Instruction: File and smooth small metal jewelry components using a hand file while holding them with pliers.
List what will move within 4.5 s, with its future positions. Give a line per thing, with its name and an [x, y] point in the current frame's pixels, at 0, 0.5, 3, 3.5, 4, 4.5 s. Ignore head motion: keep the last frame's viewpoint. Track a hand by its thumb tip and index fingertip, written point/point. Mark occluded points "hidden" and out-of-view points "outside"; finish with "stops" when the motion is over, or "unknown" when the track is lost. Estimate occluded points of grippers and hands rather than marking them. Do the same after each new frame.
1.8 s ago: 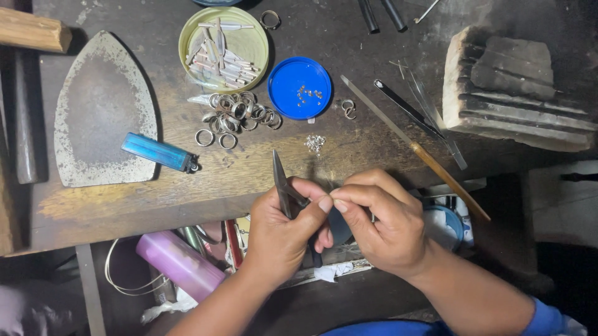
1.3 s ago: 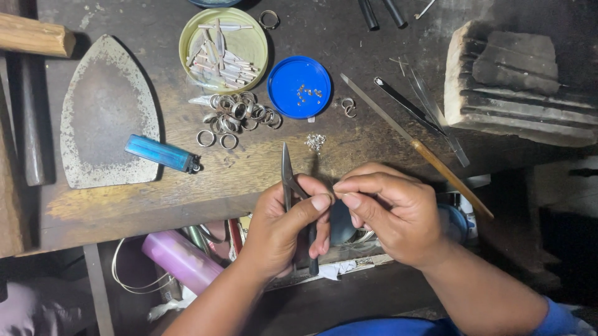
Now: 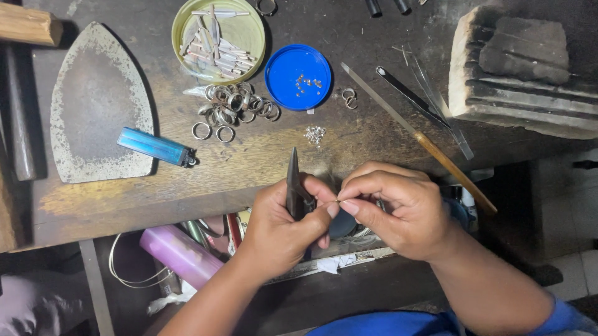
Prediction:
needle-nose pliers: [295, 197] [313, 199] [319, 231] [317, 233] [323, 231] [318, 229]
tiny metal jewelry component: [337, 201] [357, 188] hidden hidden hidden hidden
left hand: [337, 206]/[331, 211] [339, 201]/[340, 203] [343, 226]/[331, 240] [342, 229]/[337, 238] [345, 231]/[328, 245] [336, 227]/[310, 248]
right hand: [343, 202]/[341, 199] [365, 191]/[360, 194] unknown

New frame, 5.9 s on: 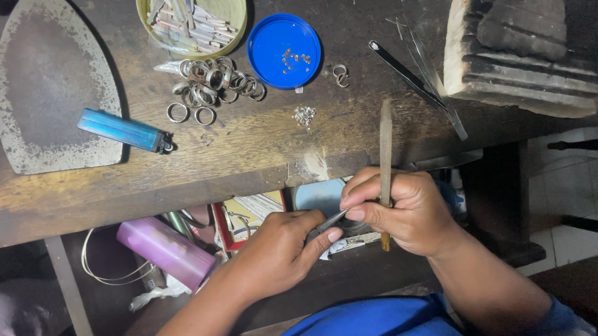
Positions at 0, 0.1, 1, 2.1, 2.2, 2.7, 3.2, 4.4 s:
needle-nose pliers: [317, 231] [317, 231] [303, 210] [299, 210] [297, 209] [299, 219] hidden [287, 203]
hand file with wooden handle: [385, 187] [386, 187] [379, 188] [372, 237] [359, 223] [384, 202] [260, 193] [371, 160]
tiny metal jewelry component: [347, 211] [347, 211] [327, 182] [322, 182] [321, 182] [325, 195] hidden [330, 193]
left hand: [338, 235]/[317, 243] [339, 234]/[320, 239] [321, 209]/[298, 229] [316, 208]/[309, 221] [314, 208]/[303, 225] [315, 223]/[304, 230] [315, 231]/[305, 235] [325, 199]/[335, 205]
right hand: [348, 213]/[345, 205] [348, 213]/[346, 205] [377, 208]/[365, 165] [382, 242]/[363, 215] [367, 229]/[348, 202] [366, 212]/[363, 190] [290, 189]/[262, 180] [342, 194]/[345, 164]

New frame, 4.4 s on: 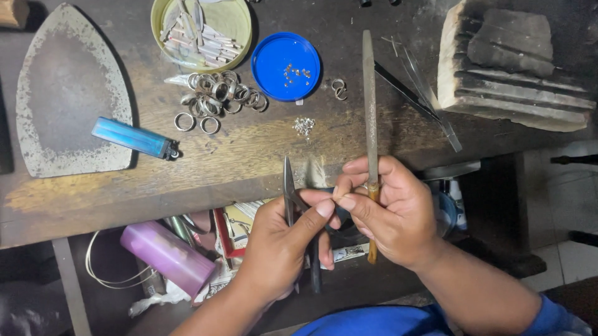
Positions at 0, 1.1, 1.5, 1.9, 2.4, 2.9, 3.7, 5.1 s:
needle-nose pliers: [292, 207] [291, 203] [289, 207] [295, 206] [318, 227] [323, 226] [324, 228] [326, 217]
hand file with wooden handle: [373, 168] [363, 184] [352, 200] [356, 193] [385, 168] stops
tiny metal jewelry component: [334, 199] [336, 205] [334, 204] [337, 206] [357, 198] [351, 200] [351, 199] [350, 190]
left hand: [329, 204]/[339, 210] [330, 207]/[333, 211] [331, 208]/[333, 210] [332, 208]/[336, 212] [334, 232]/[326, 224] [330, 230]/[315, 231] [341, 229]/[322, 243] [328, 224]/[318, 220]
right hand: [345, 199]/[348, 171] [345, 208]/[342, 183] [341, 202]/[346, 192] [346, 203]/[342, 196] [362, 199]/[358, 165] [357, 202]/[358, 168] [359, 199]/[360, 169] [358, 189]/[363, 167]

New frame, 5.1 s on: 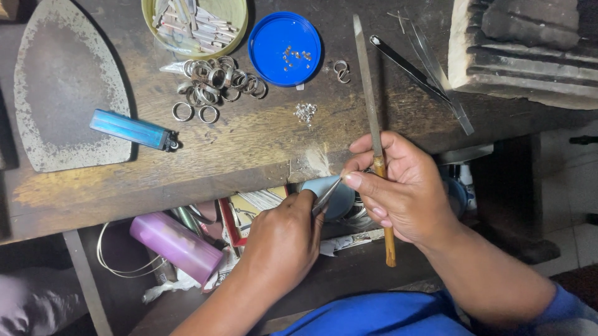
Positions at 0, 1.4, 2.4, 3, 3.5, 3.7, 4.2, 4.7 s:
hand file with wooden handle: [377, 151] [373, 152] [365, 231] [353, 215] [354, 222] [360, 217] [357, 205] [358, 207]
tiny metal jewelry component: [342, 177] [340, 183] [323, 168] [322, 167] [324, 168] [325, 171] [329, 173] [330, 176]
left hand: [321, 212]/[310, 209] [336, 214]/[324, 230] [331, 197]/[320, 227] [325, 199]/[318, 223] [326, 201]/[316, 228] [325, 202]/[310, 230] [326, 205]/[311, 228] [327, 207]/[310, 233]
right hand: [348, 176]/[354, 152] [353, 185]/[350, 147] [373, 237]/[356, 203] [357, 223]/[345, 186] [362, 233]/[348, 198] [370, 226]/[352, 193] [366, 211]/[348, 180] [366, 213]/[348, 182]

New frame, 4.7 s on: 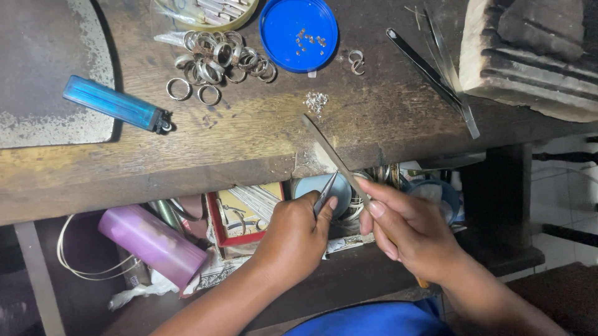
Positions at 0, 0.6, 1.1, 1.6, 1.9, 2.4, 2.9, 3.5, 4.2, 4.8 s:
needle-nose pliers: [320, 203] [320, 204] [318, 206] [318, 206] [316, 205] [316, 207] [316, 208] [316, 209] [325, 233] [325, 233]
hand file with wooden handle: [368, 203] [386, 226] [395, 221] [389, 228] [375, 209] [391, 205] [379, 216] [400, 232] [376, 190] [375, 187]
tiny metal jewelry component: [337, 171] [340, 173] [337, 176] [340, 174] [336, 175] [338, 177] [338, 180] [339, 181] [363, 217] [362, 215]
left hand: [333, 203]/[314, 228] [335, 204]/[317, 228] [331, 206]/[314, 230] [331, 204]/[317, 227] [329, 206]/[312, 227] [327, 209]/[317, 223] [327, 209]/[315, 222] [328, 210]/[317, 225] [346, 238]/[322, 244] [346, 237]/[326, 240]
right hand: [376, 209]/[359, 177] [396, 232]/[378, 203] [406, 231]/[391, 198] [400, 234]/[382, 203] [381, 215]/[365, 186] [400, 217]/[388, 184] [387, 221]/[372, 193] [408, 239]/[388, 210] [368, 222]/[380, 172] [366, 222]/[382, 170]

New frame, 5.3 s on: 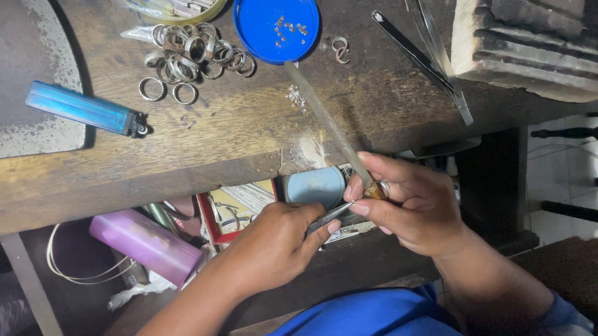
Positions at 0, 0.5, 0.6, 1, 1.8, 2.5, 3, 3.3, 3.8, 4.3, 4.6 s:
needle-nose pliers: [317, 224] [307, 199] [310, 199] [310, 198] [307, 200] [317, 230] [317, 230] [310, 213] [302, 201] stops
hand file with wooden handle: [365, 177] [385, 214] [379, 229] [366, 222] [360, 194] [367, 192] [366, 190] [373, 182] [385, 224] [373, 210] [391, 224]
tiny metal jewelry component: [353, 203] [327, 167] [327, 166] [327, 165] [327, 167] [355, 212] [354, 214] [340, 190] [329, 175] stops
left hand: [338, 226]/[316, 234] [324, 195]/[303, 226] [326, 195]/[309, 225] [325, 195]/[307, 224] [321, 198]/[303, 221] [340, 236]/[314, 246] [340, 235]/[314, 243] [328, 216]/[309, 230] [317, 199]/[296, 216] stops
right hand: [358, 209]/[368, 155] [396, 225]/[383, 190] [389, 235]/[373, 202] [377, 230]/[361, 197] [368, 199]/[350, 169] [354, 214]/[369, 174] [356, 217]/[365, 173] [366, 206]/[370, 157] [395, 226]/[374, 199] [382, 217]/[366, 188] [402, 229]/[383, 202]

